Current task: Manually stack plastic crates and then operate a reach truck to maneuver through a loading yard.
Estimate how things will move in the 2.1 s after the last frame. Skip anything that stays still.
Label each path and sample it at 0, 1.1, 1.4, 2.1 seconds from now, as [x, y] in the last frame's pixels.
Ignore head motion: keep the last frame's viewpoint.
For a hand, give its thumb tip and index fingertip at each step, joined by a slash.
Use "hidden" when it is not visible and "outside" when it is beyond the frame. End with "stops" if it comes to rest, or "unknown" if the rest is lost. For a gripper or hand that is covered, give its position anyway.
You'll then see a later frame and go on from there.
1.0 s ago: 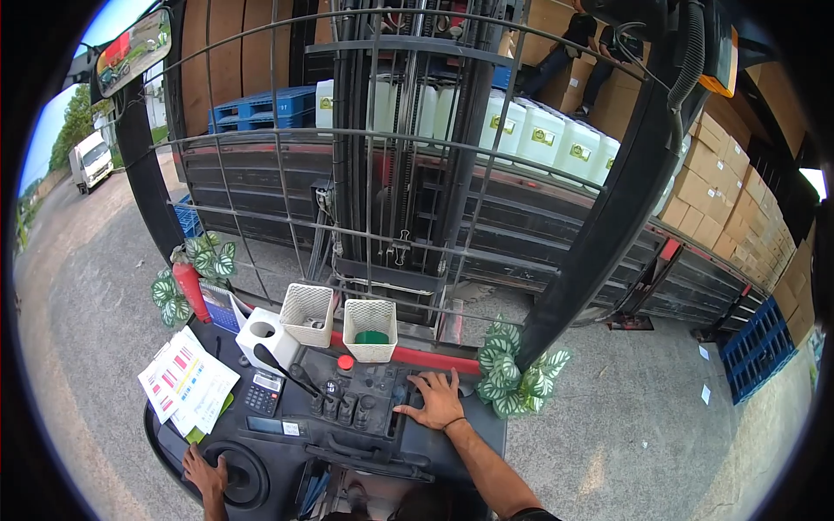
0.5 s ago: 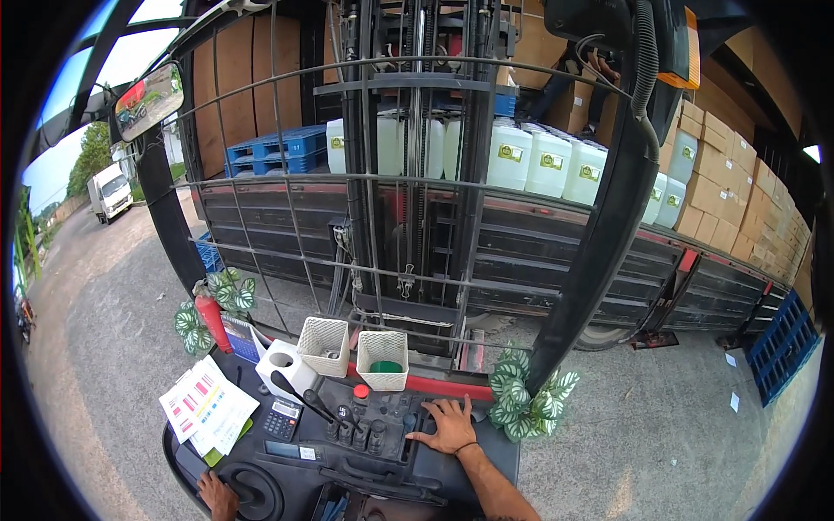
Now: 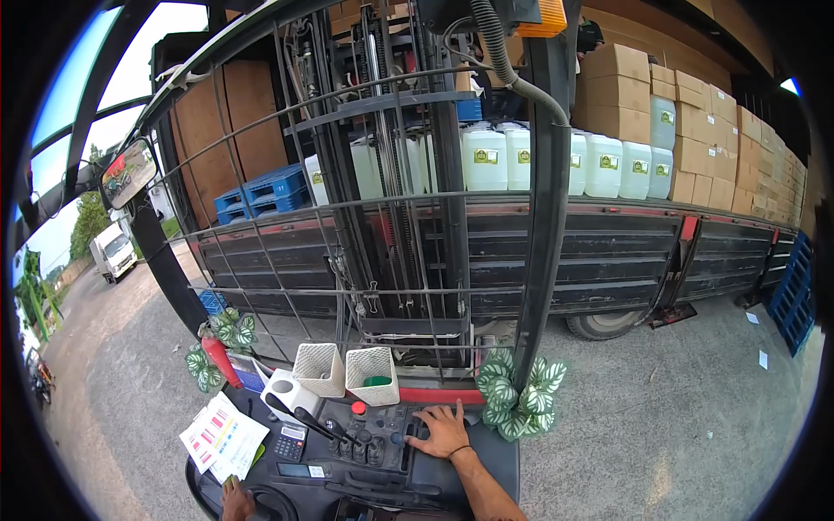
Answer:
long black control lever: [285, 409] [285, 409] [392, 402] [418, 402]
left hand: [250, 492]/[232, 471] [392, 405]/[363, 387] [400, 426]/[370, 394] [412, 400]/[369, 379]
right hand: [405, 443]/[417, 415] [493, 421]/[497, 403] [480, 421]/[475, 404] [467, 460]/[459, 436]

